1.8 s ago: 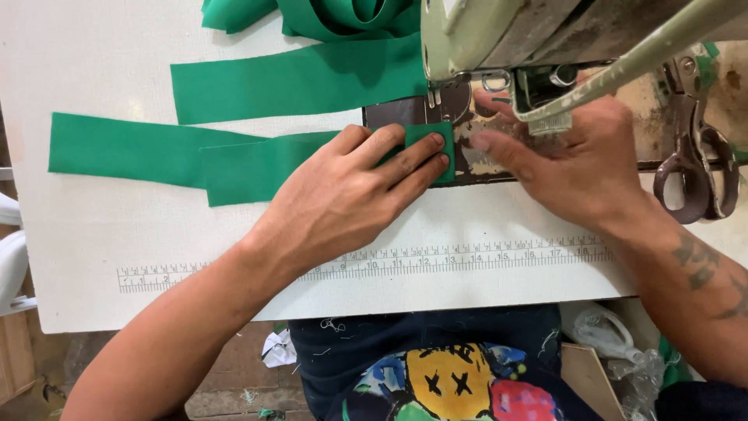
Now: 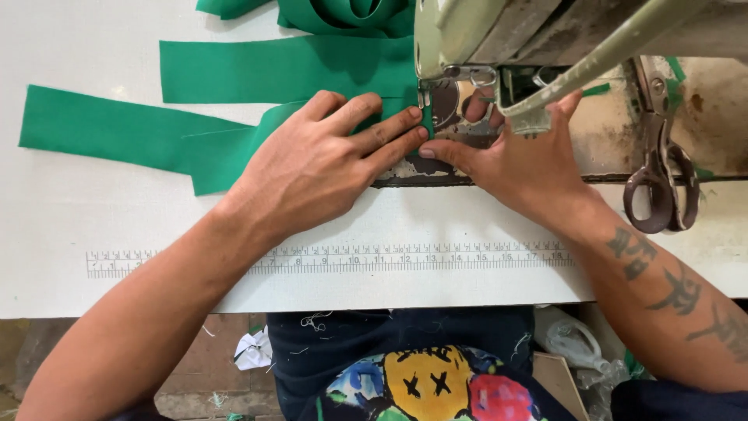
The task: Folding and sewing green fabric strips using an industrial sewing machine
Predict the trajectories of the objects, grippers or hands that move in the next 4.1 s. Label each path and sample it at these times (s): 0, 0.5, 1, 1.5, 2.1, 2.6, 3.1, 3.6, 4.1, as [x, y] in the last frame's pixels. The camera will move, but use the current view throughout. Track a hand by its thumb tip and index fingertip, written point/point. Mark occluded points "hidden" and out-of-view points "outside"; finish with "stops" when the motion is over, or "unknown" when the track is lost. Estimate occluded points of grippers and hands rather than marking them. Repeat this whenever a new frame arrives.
green fabric strip: [280, 123] [276, 123] [272, 118] [278, 114] [277, 110] [282, 89] [344, 91] [354, 77] [329, 76]
long green fabric strip: [152, 132] [152, 132] [152, 132] [152, 132] [152, 132] [152, 132] [152, 132] [122, 189] [202, 186]
left hand: [385, 152]/[424, 124] [378, 151]/[421, 128] [371, 141]/[419, 126] [379, 148]/[404, 120] [384, 150]/[407, 130] [378, 140]/[415, 99] [309, 147]/[300, 140] [234, 239]/[203, 243] [304, 245]/[290, 251]
right hand: [456, 168]/[431, 142] [536, 151]/[570, 106] unknown

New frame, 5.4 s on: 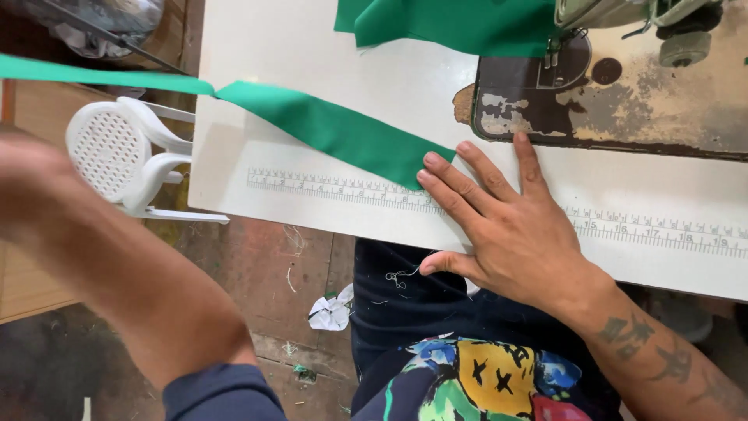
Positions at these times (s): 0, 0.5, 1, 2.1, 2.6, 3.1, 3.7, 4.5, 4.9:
green fabric strip: hidden [450, 190] [479, 187] [471, 185] [462, 180] [463, 174] [462, 177] [431, 128] [418, 77]
left hand: [121, 60]/[142, 45] [570, 216]/[552, 214] [576, 185]/[620, 172] [572, 185]/[561, 188] [540, 209]/[572, 200] [531, 221]/[555, 212] [542, 224]/[566, 208] [481, 170]/[548, 157] [501, 106]/[529, 94]
right hand: [421, 274]/[421, 171] [676, 216]/[704, 198] [583, 220]/[665, 192] [557, 233]/[579, 218] [556, 303]/[570, 216] [564, 313]/[573, 216] [584, 298]/[584, 208] [552, 179]/[559, 123] [565, 144]/[570, 91]

